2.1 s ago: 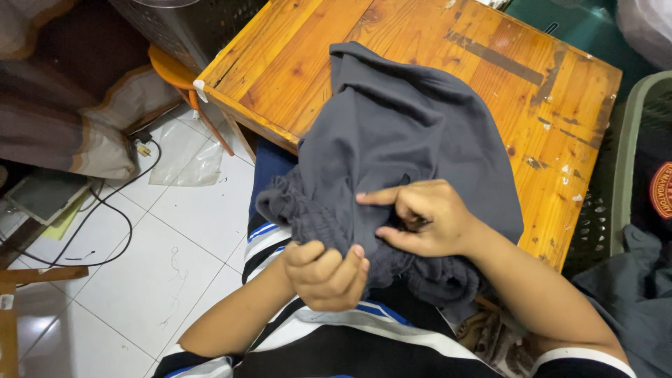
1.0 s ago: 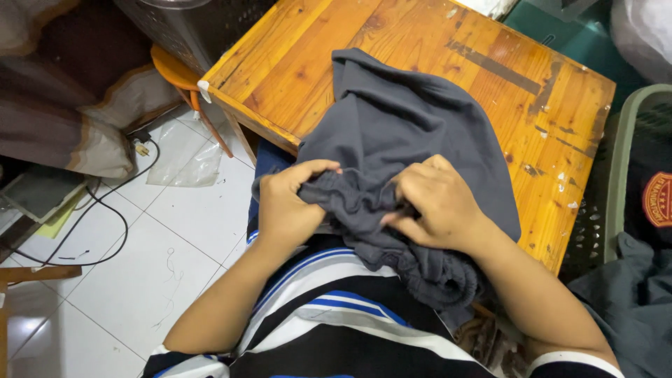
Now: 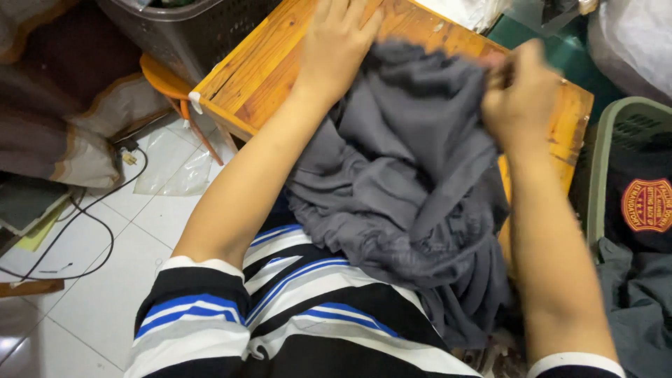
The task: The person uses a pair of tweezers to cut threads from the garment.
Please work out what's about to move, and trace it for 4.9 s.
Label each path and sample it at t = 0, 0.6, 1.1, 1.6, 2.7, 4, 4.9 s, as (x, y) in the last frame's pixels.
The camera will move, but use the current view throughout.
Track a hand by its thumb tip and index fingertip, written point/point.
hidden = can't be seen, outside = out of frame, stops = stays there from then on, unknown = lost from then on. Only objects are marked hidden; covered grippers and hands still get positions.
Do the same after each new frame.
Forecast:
dark gray pants: (404, 184) (402, 180) (404, 175) (391, 172) (380, 162) (376, 167) (371, 161)
black thread snips: (508, 71) (507, 102) (544, 101) (539, 105) (459, 189) (452, 206) (445, 196)
left hand: (371, 28)/(377, 10) (420, 112)/(417, 116) (363, 82)/(353, 89) (324, 97)/(313, 105) (378, 191)/(372, 170) (363, 201)/(360, 207) (367, 213)/(365, 230)
right hand: (503, 67)/(508, 70) (470, 106)/(482, 85) (496, 123)/(533, 110) (522, 96)/(525, 108) (427, 220)/(462, 191) (417, 231)/(456, 210) (409, 208)/(441, 206)

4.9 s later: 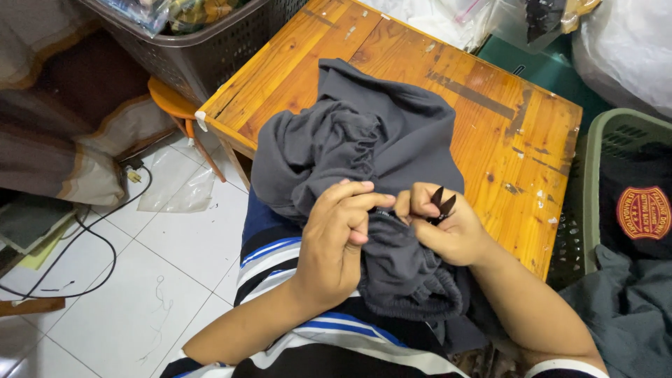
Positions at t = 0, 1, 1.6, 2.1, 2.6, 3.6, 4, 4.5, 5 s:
dark gray pants: (368, 176) (366, 177) (357, 179) (358, 177) (351, 177) (363, 175) stops
black thread snips: (440, 209) (443, 213) (412, 198) (438, 195) (423, 226) (422, 213) (425, 213) (412, 223) (381, 217)
left hand: (363, 225)/(363, 241) (359, 206)/(370, 201) (386, 261)/(382, 252) (376, 243)/(380, 236) (380, 235)/(378, 225) (376, 229)/(370, 220) (379, 223)/(384, 215) (365, 214)/(372, 218) (360, 213)/(368, 228)
right hand: (406, 221)/(436, 218) (404, 249)/(442, 223) (380, 217)/(405, 208) (410, 203)/(413, 204) (377, 225)/(379, 219) (397, 219)/(404, 229) (395, 212)/(397, 216) (406, 234)/(397, 212) (386, 217)/(382, 207)

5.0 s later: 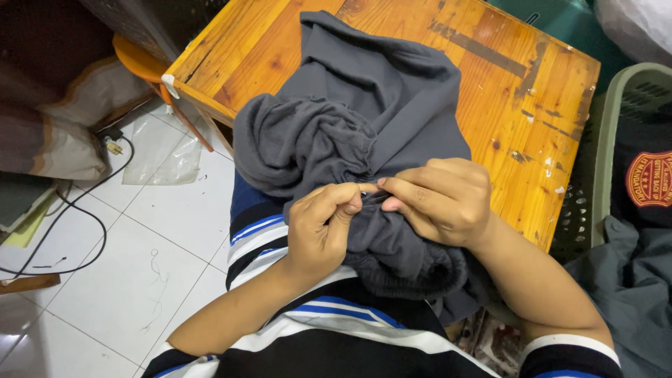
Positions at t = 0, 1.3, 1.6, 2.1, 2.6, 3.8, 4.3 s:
black thread snips: (378, 195) (376, 199) (417, 199) (418, 224) (414, 265) (416, 234) (392, 215)
left hand: (354, 192)/(364, 208) (356, 192)/(365, 209) (338, 191)/(348, 199) (68, 245)/(121, 136) (355, 193)/(357, 212) (347, 194)/(362, 218) (360, 195)/(374, 221)
right hand: (384, 195)/(379, 184) (384, 203)/(381, 191) (397, 226)/(394, 196) (375, 228)/(390, 211) (372, 238)/(382, 236) (395, 243)/(382, 232) (399, 203)/(395, 209)

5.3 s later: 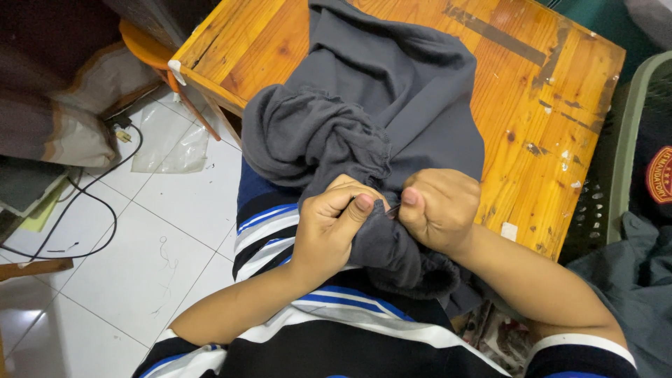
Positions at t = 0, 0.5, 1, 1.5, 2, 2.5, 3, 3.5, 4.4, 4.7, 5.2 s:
black thread snips: (397, 208) (418, 203) (427, 187) (429, 192) (401, 187) (396, 200) (407, 201) (426, 194) (427, 178) (426, 178) (441, 175)
left hand: (372, 191)/(387, 212) (378, 199)/(386, 215) (384, 203)/(388, 218) (400, 220)/(394, 219) (395, 209)/(392, 218) (400, 214)/(392, 218) (400, 215)/(394, 218) (364, 237)/(383, 200) (324, 179)/(338, 192) (361, 202)/(357, 197) (373, 205)/(376, 197)
right hand: (407, 186)/(410, 210) (369, 228)/(385, 193) (401, 201)/(385, 184) (403, 187)/(395, 193) (413, 160)/(405, 200) (405, 165)/(415, 209) (408, 166)/(410, 206) (386, 195)/(388, 189) (402, 170)/(396, 183) (405, 170)/(395, 181) (426, 168)/(399, 170)

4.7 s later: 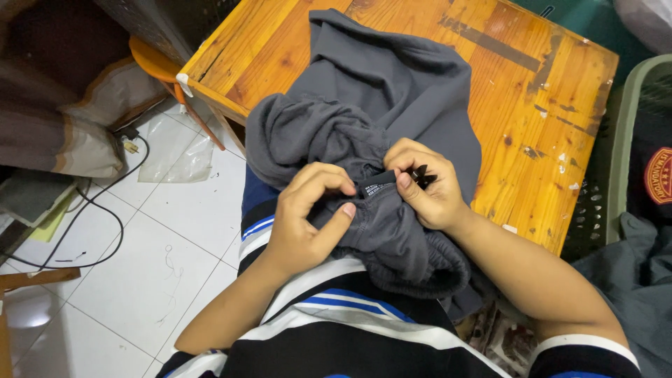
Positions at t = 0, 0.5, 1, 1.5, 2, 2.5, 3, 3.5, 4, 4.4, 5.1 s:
dark gray pants: (373, 152) (372, 152) (370, 153) (372, 156) (380, 165) (386, 157) (392, 157) (376, 156) (381, 156) (385, 160) (371, 168)
black thread snips: (419, 178) (432, 175) (424, 196) (454, 237) (484, 221) (492, 193) (505, 230) (486, 224) (486, 222) (492, 209) (438, 252)
left hand: (356, 201)/(352, 197) (369, 206)/(370, 198) (327, 192)/(336, 186) (315, 175)/(324, 175) (281, 133)/(288, 140) (340, 193)/(327, 181) (387, 239)/(392, 242) (382, 267)/(350, 298) (367, 272)/(388, 281) (360, 236)/(366, 223) (346, 242)/(346, 261)
right hand: (398, 170)/(389, 183) (417, 168)/(393, 172) (389, 211)/(399, 212) (415, 232)/(422, 239) (456, 218)/(453, 212) (472, 185)/(476, 187) (485, 223)/(487, 213) (464, 220)/(463, 206) (464, 215)/(463, 207) (462, 205)/(478, 191) (400, 243)/(394, 248)

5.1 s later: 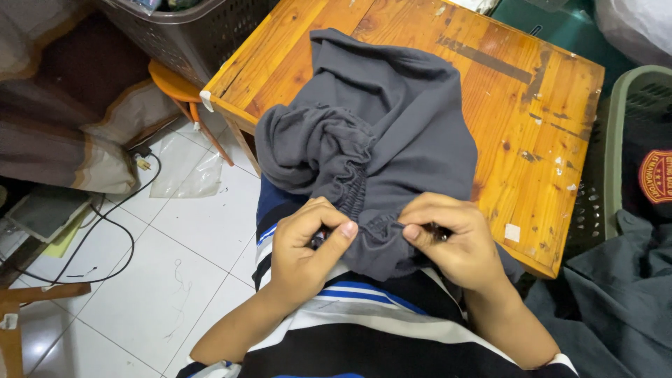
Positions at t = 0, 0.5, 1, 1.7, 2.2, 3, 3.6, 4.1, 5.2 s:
dark gray pants: (373, 155) (373, 153) (379, 157) (378, 152) (375, 152) (377, 150) (368, 146) (366, 143) (365, 139)
black thread snips: (437, 232) (437, 209) (475, 218) (439, 199) (439, 213) (442, 219) (416, 221) (412, 221) (411, 224)
left hand: (352, 221)/(352, 240) (344, 188)/(344, 196) (386, 222)/(377, 208) (367, 212)/(389, 175) (399, 227)/(389, 215) (394, 217)/(394, 217) (394, 216)/(396, 223) (394, 217)/(397, 223) (398, 216)/(400, 227)
right hand: (401, 225)/(396, 230) (406, 204)/(406, 217) (452, 230)/(429, 209) (401, 198)/(405, 205) (387, 228)/(395, 210) (494, 199)/(420, 207) (416, 206)/(441, 237) (418, 201)/(437, 241) (418, 199)/(439, 243)

